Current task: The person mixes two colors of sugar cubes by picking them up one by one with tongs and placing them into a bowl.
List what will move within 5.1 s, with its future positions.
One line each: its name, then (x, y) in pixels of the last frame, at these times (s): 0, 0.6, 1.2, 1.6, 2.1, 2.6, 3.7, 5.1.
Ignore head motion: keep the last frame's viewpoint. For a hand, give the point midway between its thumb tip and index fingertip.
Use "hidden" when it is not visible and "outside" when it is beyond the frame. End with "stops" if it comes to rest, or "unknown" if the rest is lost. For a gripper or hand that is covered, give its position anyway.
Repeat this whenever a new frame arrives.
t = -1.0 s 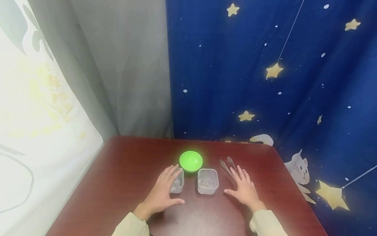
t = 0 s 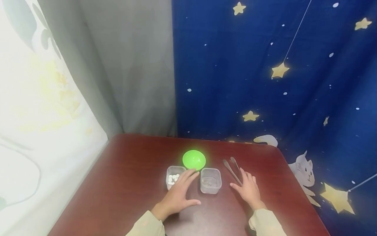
metal tongs: (234, 170) (234, 170) (235, 171) (235, 170) (236, 171) (233, 171) (231, 173) (221, 178)
left hand: (197, 188) (204, 191) (205, 184) (203, 180) stops
right hand: (233, 176) (235, 177) (236, 178) (236, 178) (237, 177) (234, 178) (234, 178) (224, 181)

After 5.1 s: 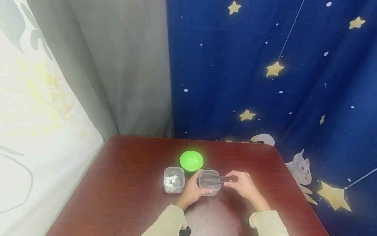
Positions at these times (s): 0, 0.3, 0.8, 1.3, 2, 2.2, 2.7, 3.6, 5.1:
metal tongs: (219, 179) (219, 179) (218, 179) (219, 179) (224, 172) (225, 169) (221, 159) (218, 160) (219, 174)
gray sugar cube: hidden hidden hidden hidden (205, 171) (205, 167) (201, 157) (198, 160) (192, 165)
right hand: (222, 182) (220, 181) (219, 181) (222, 181) (227, 176) (228, 171) (223, 161) (221, 163) (221, 176)

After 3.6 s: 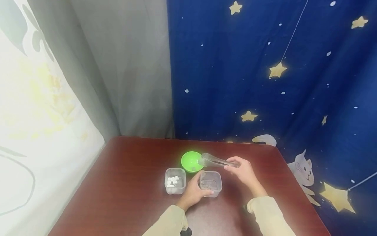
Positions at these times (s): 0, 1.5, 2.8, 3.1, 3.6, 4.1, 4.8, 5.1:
metal tongs: (220, 162) (221, 176) (220, 177) (220, 178) (220, 178) (224, 175) (226, 164) (224, 163)
gray sugar cube: (200, 162) (193, 166) stops
right hand: (223, 165) (223, 178) (220, 179) (220, 179) (220, 180) (227, 176) (229, 167) (226, 166)

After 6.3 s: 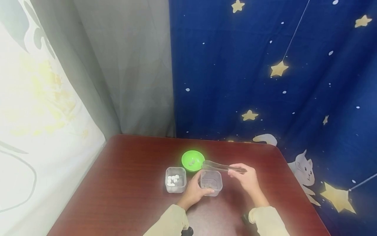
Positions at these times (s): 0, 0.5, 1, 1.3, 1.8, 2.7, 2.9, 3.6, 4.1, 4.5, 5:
metal tongs: (224, 168) (224, 175) (222, 177) (222, 178) (221, 178) (222, 178) (224, 176) (226, 168) (225, 162) (224, 156) (222, 154)
gray sugar cube: hidden hidden hidden hidden hidden hidden hidden (206, 167) (203, 161) (203, 154) (201, 152)
right hand: (227, 170) (227, 176) (222, 178) (222, 178) (221, 179) (223, 179) (225, 177) (229, 170) (229, 163) (228, 158) (226, 156)

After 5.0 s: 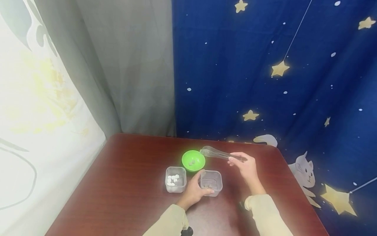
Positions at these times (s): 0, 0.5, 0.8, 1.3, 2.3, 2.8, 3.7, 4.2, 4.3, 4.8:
metal tongs: (223, 155) (224, 157) (226, 161) (227, 169) (223, 176) (222, 177) (222, 178) (222, 178) (222, 178) (226, 171)
gray sugar cube: (201, 152) (193, 160) stops
right hand: (227, 157) (228, 158) (230, 162) (230, 171) (225, 177) (223, 177) (223, 178) (223, 177) (224, 177) (228, 171)

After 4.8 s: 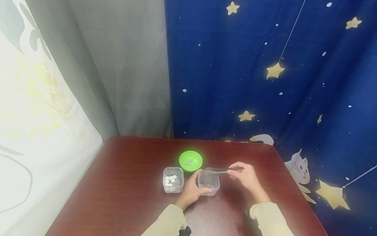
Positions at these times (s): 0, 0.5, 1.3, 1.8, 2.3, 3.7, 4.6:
metal tongs: (223, 171) (225, 164) (222, 153) (220, 152) (221, 159) (219, 176) (218, 178)
gray sugar cube: (205, 173) (205, 165) (201, 152) (199, 151) (185, 164) stops
right hand: (225, 171) (228, 164) (226, 154) (224, 153) (224, 160) (220, 176) (218, 177)

